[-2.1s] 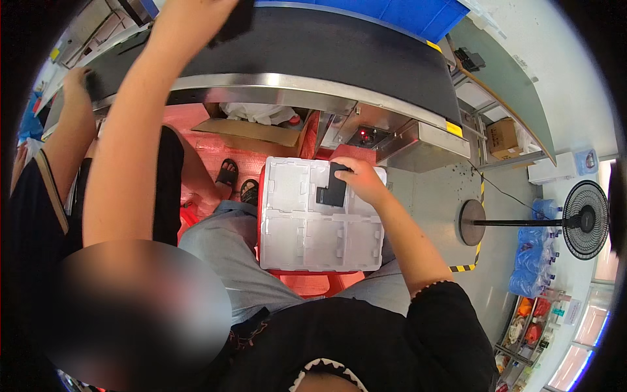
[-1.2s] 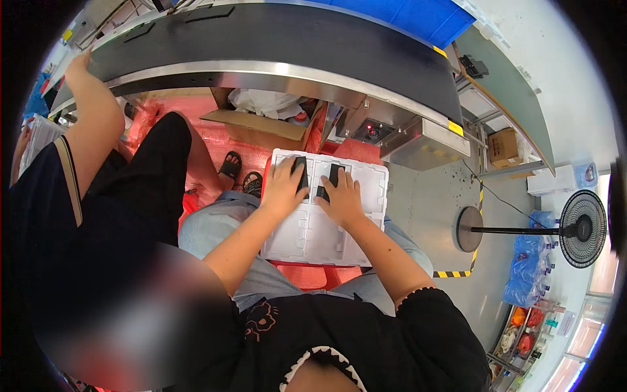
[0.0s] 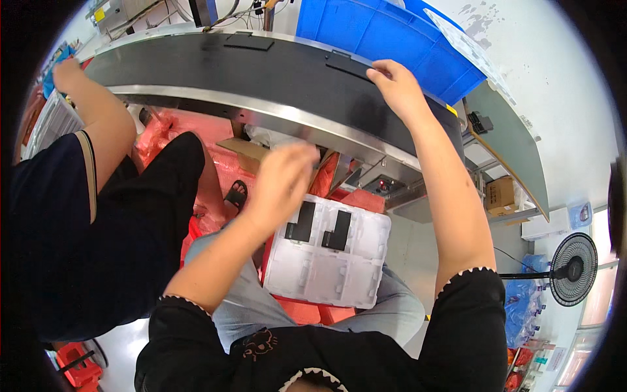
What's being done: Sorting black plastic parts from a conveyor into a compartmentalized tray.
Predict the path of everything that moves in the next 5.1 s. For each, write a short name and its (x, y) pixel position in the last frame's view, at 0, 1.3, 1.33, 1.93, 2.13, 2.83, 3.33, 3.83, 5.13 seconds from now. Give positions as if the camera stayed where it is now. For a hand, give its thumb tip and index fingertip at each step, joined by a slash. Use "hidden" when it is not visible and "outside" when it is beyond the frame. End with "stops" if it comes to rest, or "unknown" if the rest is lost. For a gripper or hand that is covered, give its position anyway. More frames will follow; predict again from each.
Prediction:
black L-shaped plastic part: (350, 67) (370, 237) stops
black L-shaped plastic part: (249, 42) (295, 243) (291, 248) (293, 269) stops
black L-shaped plastic part: hidden (187, 45) (187, 45) (187, 45) (187, 45) (187, 45) (340, 54) (388, 246) (361, 283)
black L-shaped plastic part: hidden hidden hidden hidden hidden (200, 44) (244, 47) (289, 89) (327, 283)
left hand: (304, 168)/(314, 153) (290, 214)/(288, 210) (287, 224)/(284, 221) (294, 254)/(296, 244) (290, 255)/(289, 248) (274, 103)/(278, 93) (222, 47)/(247, 34) (285, 75)/(278, 47) (323, 281)/(332, 264)
right hand: (369, 74)/(373, 68) (374, 228)/(371, 215) (370, 228)/(367, 215) (362, 257)/(367, 241) (365, 254)/(371, 237) (359, 58)/(361, 55) (349, 72)/(353, 62) (396, 243)/(393, 224) (361, 284)/(367, 264)

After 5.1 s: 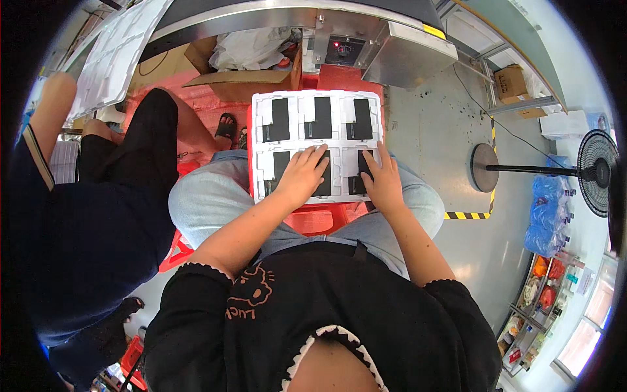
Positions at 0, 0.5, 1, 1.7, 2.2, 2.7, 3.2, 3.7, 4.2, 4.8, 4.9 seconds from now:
white compartment tray: (116, 51) (116, 51) (116, 51) (227, 53) (285, 161) (319, 143) (316, 150) stops
black L-shaped plastic part: hidden hidden hidden (111, 21) (111, 21) (111, 21) (111, 21) (111, 21) (111, 21) outside outside
black L-shaped plastic part: hidden hidden hidden hidden (101, 16) (101, 16) (101, 16) (101, 16) (101, 16) outside outside
left hand: (321, 180)/(327, 158) (319, 186)/(318, 160) (309, 164)/(285, 128) (158, 150)/(201, 124) (218, 188)/(221, 184) (262, 166)/(249, 153) (253, 161)/(247, 154) (254, 165)/(248, 161) (223, 103)/(217, 92) outside outside
right hand: (365, 176)/(366, 151) (360, 186)/(362, 168) (327, 93)/(329, 68) (334, 75)/(323, 67) (345, 210)/(347, 193) (377, 168)/(382, 170) (371, 183)/(370, 188) (373, 178)/(373, 173) (392, 66)/(388, 73) outside outside

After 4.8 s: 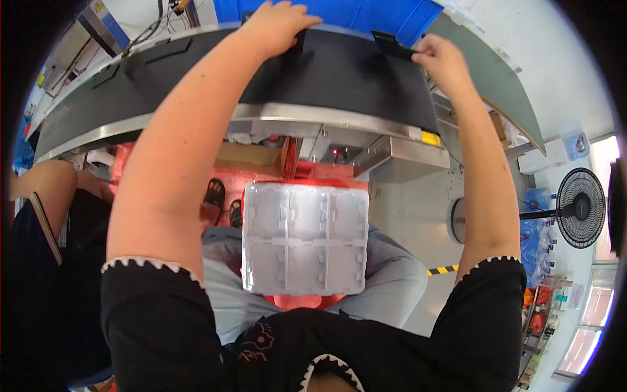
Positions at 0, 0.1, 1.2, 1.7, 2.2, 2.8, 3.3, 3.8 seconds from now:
black L-shaped plastic part: (394, 47) (414, 65) (310, 212) (311, 218) stops
black L-shaped plastic part: (297, 41) (292, 62) (268, 211) (272, 208) (271, 216) stops
black L-shaped plastic part: (168, 51) (168, 51) (168, 51) (168, 51) (386, 47) (359, 219) (350, 217) (349, 221)
black L-shaped plastic part: (106, 75) (106, 75) (106, 75) (106, 75) (246, 39) (290, 96) (268, 255) (275, 254)
left hand: (293, 34)/(311, 24) (297, 30)/(309, 23) (273, 221)/(274, 203) (275, 226)/(274, 207) (285, 39)/(299, 21) (280, 77)/(283, 54) (265, 241)/(265, 233) (274, 246)/(276, 228)
right hand: (415, 59)/(418, 50) (422, 66)/(426, 58) (307, 237)/(298, 218) (334, 129)/(324, 99) (406, 66)/(407, 58) (370, 213)/(365, 197) (354, 205)/(344, 193) (355, 211)/(353, 187)

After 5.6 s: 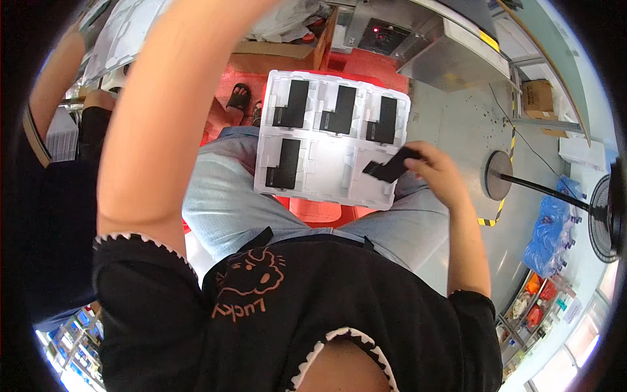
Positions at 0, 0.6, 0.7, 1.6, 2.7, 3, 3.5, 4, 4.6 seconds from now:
black L-shaped plastic part: (392, 165) (375, 176) (374, 174) (376, 191) hidden hidden hidden hidden hidden
white compartment tray: (122, 34) (122, 34) (122, 34) (347, 5) (339, 144) (335, 134) stops
black L-shaped plastic part: hidden hidden hidden hidden hidden hidden hidden outside (359, 97)
right hand: (412, 166)/(408, 151) (380, 166)/(383, 151) (381, 167)/(386, 152) (430, 90)/(415, 55) (399, 146)/(401, 145) (394, 140)/(399, 142) (481, 60)/(473, 81) outside (366, 93)/(363, 81)

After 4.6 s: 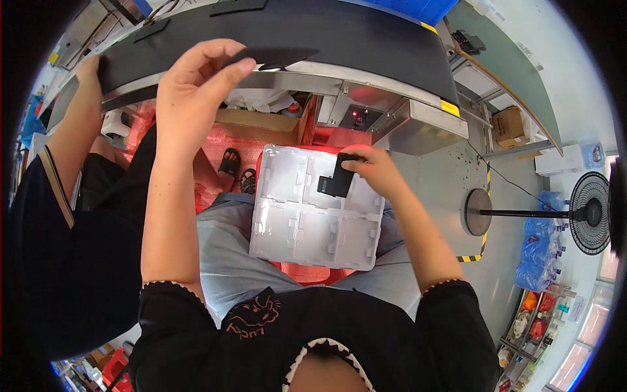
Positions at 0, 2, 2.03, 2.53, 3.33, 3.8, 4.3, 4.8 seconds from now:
black L-shaped plastic part: (339, 176) (327, 184) stops
black L-shaped plastic part: (272, 58) (286, 176) stops
black L-shaped plastic part: (238, 6) (411, 20) (424, 23) (371, 190) (360, 197) (365, 190) stops
black L-shaped plastic part: (150, 31) (346, 7) (355, 11) (276, 153) (289, 228) (282, 238) (281, 231) (281, 231)
black L-shaped plastic part: hidden (204, 8) (204, 8) hidden hidden (377, 17) (392, 97) (397, 213)
left hand: (245, 61)/(240, 43) (330, 6)/outside (337, 7)/outside (268, 143)/(267, 124) (285, 228)/(278, 207) (290, 209)/(285, 188) (307, 2)/outside unknown
right hand: (345, 167)/(341, 155) (416, 19)/(431, 17) (421, 16)/(433, 14) (375, 184)/(377, 167) (357, 197)/(364, 175) (405, 12)/(417, 11) (415, 26)/(423, 28) (416, 200)/(416, 174)

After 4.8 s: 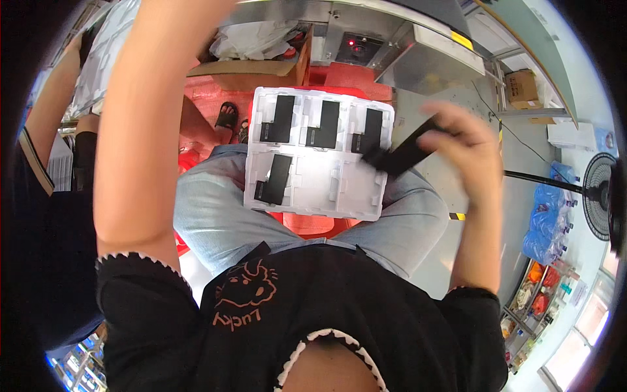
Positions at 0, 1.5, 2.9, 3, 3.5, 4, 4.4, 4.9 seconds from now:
black L-shaped plastic part: (404, 152) (361, 195) hidden hidden hidden hidden hidden hidden
white compartment tray: (101, 59) (101, 59) (319, 145) (315, 142) (313, 152) stops
black L-shaped plastic part: hidden hidden outside outside outside outside outside (330, 122)
black L-shaped plastic part: hidden hidden outside outside outside outside outside (259, 72)
right hand: (427, 137)/(426, 107) (364, 187)/(375, 159) (372, 145)/(386, 139) (369, 140)/(379, 135) (407, 117)/(414, 133) outside outside (338, 110)/(334, 102)

